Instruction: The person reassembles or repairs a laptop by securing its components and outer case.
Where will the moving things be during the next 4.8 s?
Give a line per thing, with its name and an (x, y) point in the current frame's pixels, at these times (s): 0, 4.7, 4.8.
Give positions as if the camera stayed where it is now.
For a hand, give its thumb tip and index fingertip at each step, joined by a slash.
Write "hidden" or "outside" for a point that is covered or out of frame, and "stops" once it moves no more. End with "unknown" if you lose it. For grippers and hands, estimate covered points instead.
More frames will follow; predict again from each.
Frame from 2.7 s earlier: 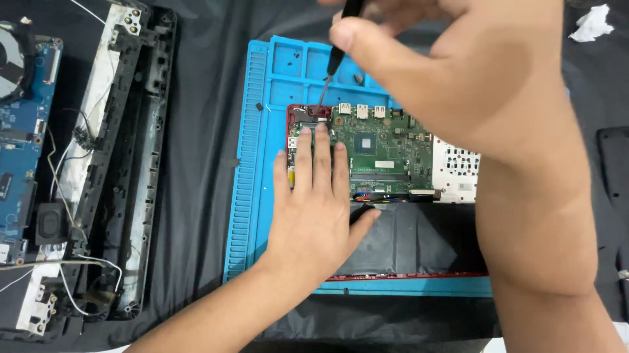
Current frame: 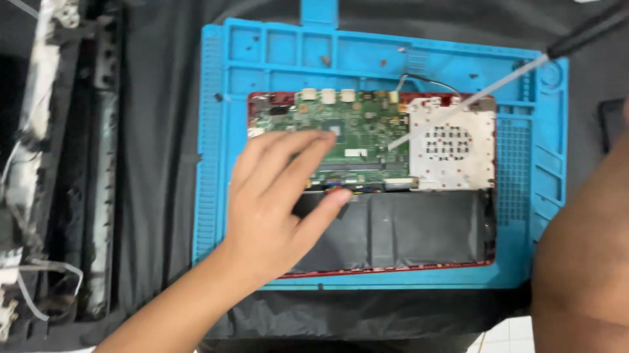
left hand: (344, 195)/(329, 137) (257, 203)/(230, 146) (263, 208)/(220, 153)

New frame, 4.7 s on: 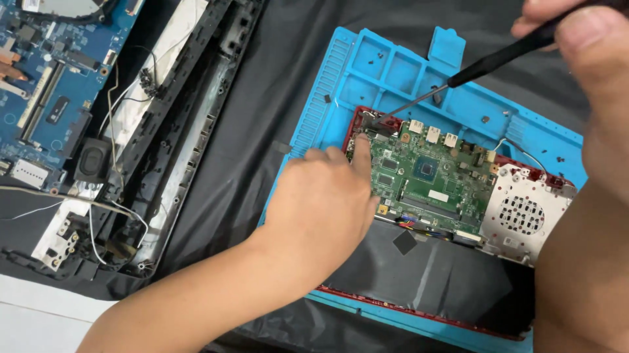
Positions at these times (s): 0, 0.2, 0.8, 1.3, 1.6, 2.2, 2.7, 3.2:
black screwdriver with blue cap: (472, 72) (464, 76) (437, 83) (422, 102) (415, 103) (414, 113) (421, 110) (418, 105)
left hand: (368, 198)/(361, 138) (373, 205)/(351, 142) (366, 197)/(348, 143) (365, 196)/(348, 144) (368, 199)/(344, 152) (370, 204)/(354, 134) (369, 199)/(348, 146) (369, 199)/(345, 149)
right hand: (590, 47)/(543, 44) (567, 47)/(531, 45) (500, 91)/(535, 42) (464, 98)/(480, 38) (451, 77)/(492, 24) (454, 100)/(487, 31) (418, 100)/(464, 37) (437, 69)/(471, 16)

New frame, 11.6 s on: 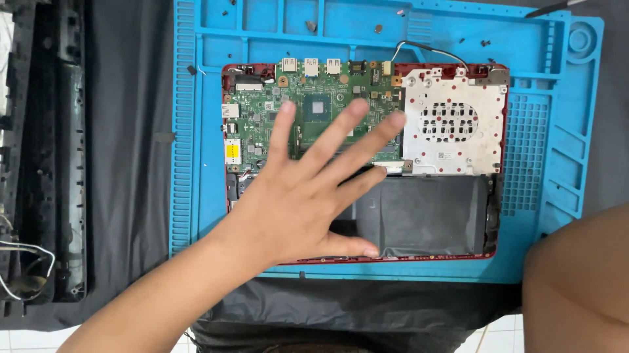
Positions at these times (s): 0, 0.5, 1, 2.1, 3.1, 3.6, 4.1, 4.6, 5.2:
black screwdriver with blue cap: hidden hidden (582, 139) (494, 201) (510, 179) (481, 179) stops
left hand: (381, 259)/(368, 174) (376, 241)/(358, 180) (358, 241)/(352, 199) (366, 261)/(369, 190) (361, 217)/(364, 166) (357, 220)/(366, 171) stops

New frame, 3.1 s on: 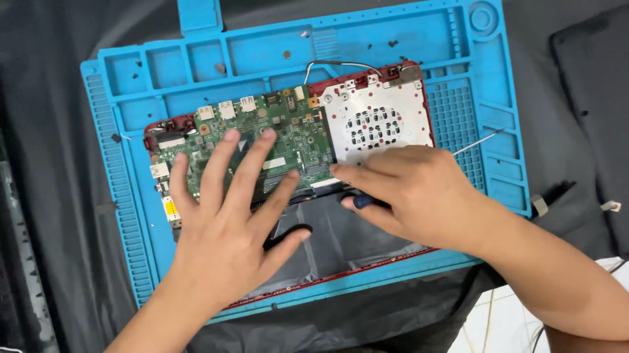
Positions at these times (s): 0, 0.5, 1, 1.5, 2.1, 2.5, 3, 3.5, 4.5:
black screwdriver with blue cap: (425, 168) (402, 173) (405, 173) (407, 174) (403, 175) (399, 173) (404, 171) (407, 167) (404, 178)
left hand: (305, 234)/(295, 186) (302, 239)/(298, 190) (302, 238)/(298, 188) (303, 238)/(297, 189) (303, 239)/(299, 190) (309, 247)/(297, 190) (307, 247)/(296, 190) (311, 252)/(300, 194) (304, 252)/(292, 191)
right hand: (351, 209)/(336, 174) (347, 210)/(330, 180) (336, 212)/(322, 171) (331, 216)/(319, 168) (331, 217)/(315, 176) (336, 213)/(314, 174) (340, 207)/(317, 169) (345, 209)/(321, 165) (338, 213)/(314, 178)

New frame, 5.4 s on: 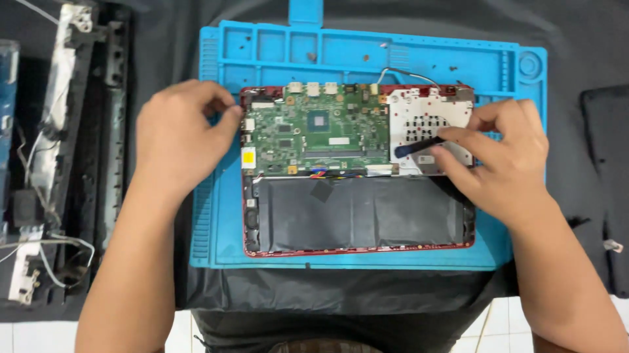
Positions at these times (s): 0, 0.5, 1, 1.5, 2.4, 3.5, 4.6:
black screwdriver with blue cap: (450, 137) (435, 139) (487, 117) (508, 113) (509, 125) (495, 129) (512, 138)
left hand: (236, 110)/(229, 108) (239, 133)/(235, 126) (244, 137)/(237, 131) (246, 143)/(236, 132) (256, 154)/(234, 136) (247, 167)/(227, 137) (245, 189)/(224, 145)
right hand: (440, 146)/(445, 130) (429, 150)/(430, 130) (481, 120)/(487, 98) (501, 111)/(508, 95) (501, 117)/(515, 81) (484, 123)/(496, 96) (493, 114)/(493, 115)

